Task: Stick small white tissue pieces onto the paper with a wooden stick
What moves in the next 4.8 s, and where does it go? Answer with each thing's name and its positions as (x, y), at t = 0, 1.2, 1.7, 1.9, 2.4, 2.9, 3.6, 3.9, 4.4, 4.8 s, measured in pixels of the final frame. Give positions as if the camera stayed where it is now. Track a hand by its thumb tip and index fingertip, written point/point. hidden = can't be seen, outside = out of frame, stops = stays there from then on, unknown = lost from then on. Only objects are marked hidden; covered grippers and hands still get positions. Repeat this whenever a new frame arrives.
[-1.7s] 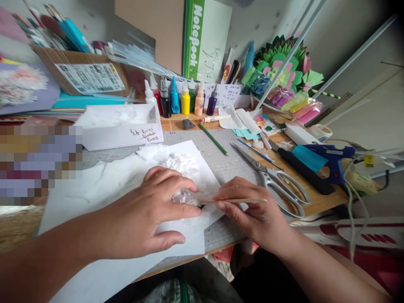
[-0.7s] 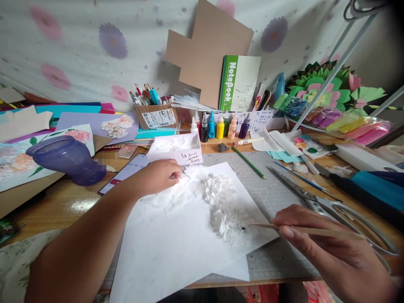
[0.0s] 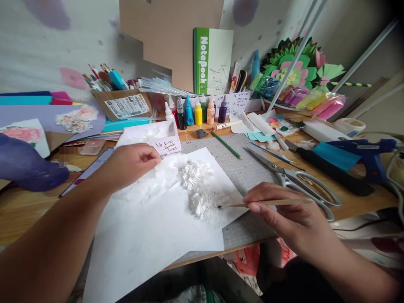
flat wooden stick: (268, 203) (260, 198) (235, 198) (251, 191) (253, 200) (245, 203) (254, 191) (261, 190) (254, 188) (252, 192)
small white tissue piece: (159, 159) hidden (215, 199) (212, 203) hidden hidden hidden hidden (195, 196) (193, 198)
left hand: (160, 161)/(156, 165) (218, 208)/(220, 217) (206, 195)/(209, 199) (206, 199)/(211, 200) (203, 201)/(209, 202) (202, 202)/(205, 207) (195, 187)/(200, 191) (191, 189)/(202, 186) (187, 194)/(192, 197) (185, 200)/(193, 194)
right hand: (252, 205)/(246, 211) (243, 200)/(242, 212) (225, 200)/(224, 210) (238, 193)/(238, 203) (240, 202)/(237, 213) (230, 204)/(225, 207) (238, 192)/(234, 201) (247, 193)/(243, 202) (241, 190)/(234, 198) (237, 193)/(231, 198)

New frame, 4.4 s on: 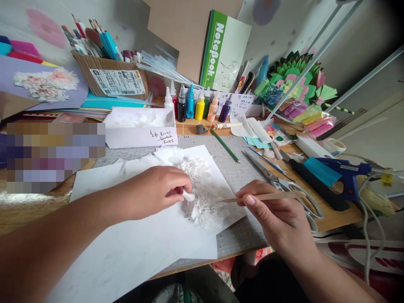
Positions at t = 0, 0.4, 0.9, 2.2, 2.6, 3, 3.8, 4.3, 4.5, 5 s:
flat wooden stick: (260, 197) (258, 201) (258, 209) (268, 220) (270, 214) (270, 226) (266, 224) (292, 206) (291, 208) (290, 203)
small white tissue piece: (189, 196) (187, 198) hidden hidden hidden hidden hidden (220, 207) stops
left hand: (180, 193)/(186, 198) (178, 201)/(187, 194) (191, 207)/(187, 218) unknown
right hand: (245, 197)/(238, 206) (241, 200)/(233, 205) (243, 208)/(235, 210) (246, 218)/(237, 212) (248, 213)/(240, 206) (245, 222)/(236, 217) (246, 219)/(238, 215) (271, 203)/(265, 201) (271, 205)/(264, 205) (270, 202)/(265, 201)

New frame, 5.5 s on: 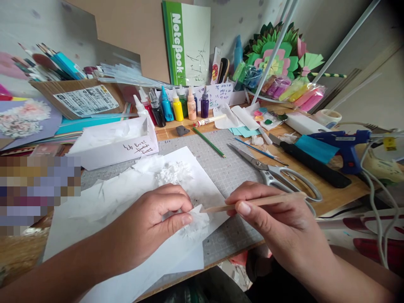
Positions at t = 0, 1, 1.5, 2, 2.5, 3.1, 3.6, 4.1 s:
flat wooden stick: (254, 203) (236, 193) (236, 186) (245, 175) (232, 191) (235, 197) (242, 182) (234, 198)
small white tissue piece: (198, 215) (196, 214) (201, 205) (209, 192) (203, 206) hidden hidden hidden
left hand: (193, 211)/(185, 226) (186, 217)/(191, 207) (182, 211)/(198, 212) (185, 221)/(201, 212) (185, 222)/(197, 210) (150, 206)/(157, 199) (153, 207)/(157, 206) unknown
right hand: (233, 206)/(225, 213) (220, 194)/(211, 204) (222, 185)/(217, 195) (238, 171)/(234, 179) (217, 193)/(215, 206) (216, 200)/(212, 210) (231, 181)/(226, 190) (218, 201)/(212, 206)

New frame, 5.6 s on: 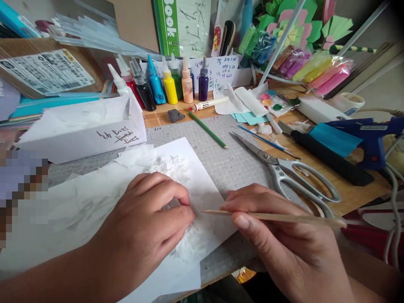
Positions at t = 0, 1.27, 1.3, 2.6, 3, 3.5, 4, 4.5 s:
flat wooden stick: (273, 217) (246, 208) (248, 208) (242, 203) (240, 203) (243, 207) (245, 207) (238, 214)
small white tissue piece: hidden hidden hidden hidden hidden hidden (186, 194) (199, 202)
left hand: (184, 215)/(189, 225) (183, 215)/(190, 224) (182, 216)/(191, 225) (71, 179)/(89, 173) (77, 193)/(89, 180) (70, 166)/(83, 172) (181, 183)/(182, 193) (186, 194)/(191, 201)
right hand: (234, 220)/(220, 214) (219, 212)/(207, 212) (218, 212)/(207, 212) (219, 204)/(209, 215) (219, 209)/(212, 217) (222, 207)/(216, 226) (222, 207)/(217, 224) (215, 215)/(208, 229)

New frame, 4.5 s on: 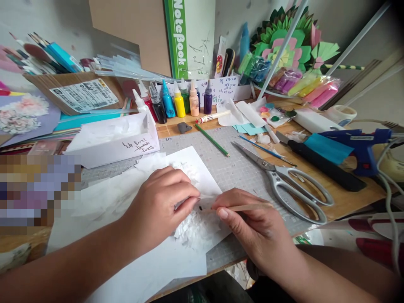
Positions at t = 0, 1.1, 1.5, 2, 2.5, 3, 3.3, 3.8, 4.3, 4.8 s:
flat wooden stick: (237, 208) (249, 202) (253, 196) (247, 198) (240, 197) (230, 197) (219, 189) (236, 192) (245, 192) (243, 194)
small white tissue piece: (206, 200) (206, 202) (206, 201) (201, 200) (195, 194) (193, 187) (194, 186) (197, 189) (208, 208) (208, 204)
left hand: (196, 193)/(199, 200) (197, 203)/(197, 210) (198, 207)/(198, 208) (204, 213)/(197, 206) (192, 194)/(189, 203) (191, 189)/(185, 198) (190, 187)/(185, 197) (192, 191)/(188, 199) (193, 200)/(198, 210) (192, 200)/(193, 209)
right hand: (219, 209)/(213, 219) (229, 203)/(220, 211) (232, 195)/(224, 204) (225, 198)/(218, 206) (222, 197)/(214, 206) (212, 199)/(209, 210) (207, 194)/(208, 206) (222, 193)/(219, 202) (228, 193)/(224, 203) (225, 196)/(219, 205)

